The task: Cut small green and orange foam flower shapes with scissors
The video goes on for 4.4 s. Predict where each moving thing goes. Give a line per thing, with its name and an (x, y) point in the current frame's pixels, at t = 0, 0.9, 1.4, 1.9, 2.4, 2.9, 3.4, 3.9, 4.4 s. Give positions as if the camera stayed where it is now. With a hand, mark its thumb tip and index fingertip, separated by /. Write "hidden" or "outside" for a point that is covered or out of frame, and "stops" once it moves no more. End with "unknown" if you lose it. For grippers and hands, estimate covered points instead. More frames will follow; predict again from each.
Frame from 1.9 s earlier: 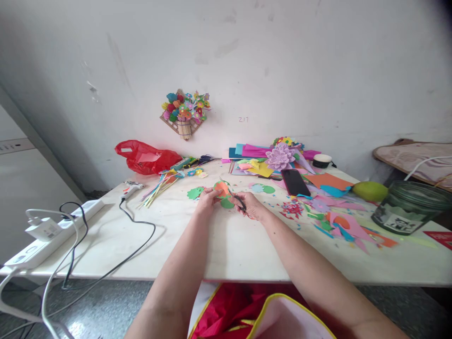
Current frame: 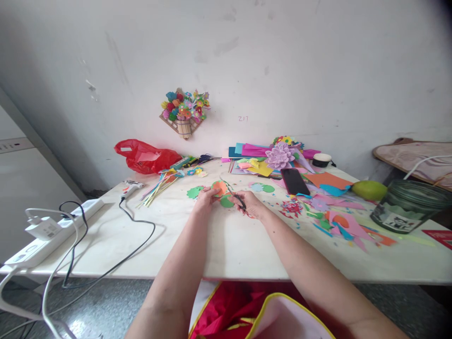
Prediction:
left hand: (221, 190)/(219, 189) (218, 188)/(215, 189) (217, 188)/(214, 187) (219, 189)/(216, 188) (216, 188)/(214, 187) stops

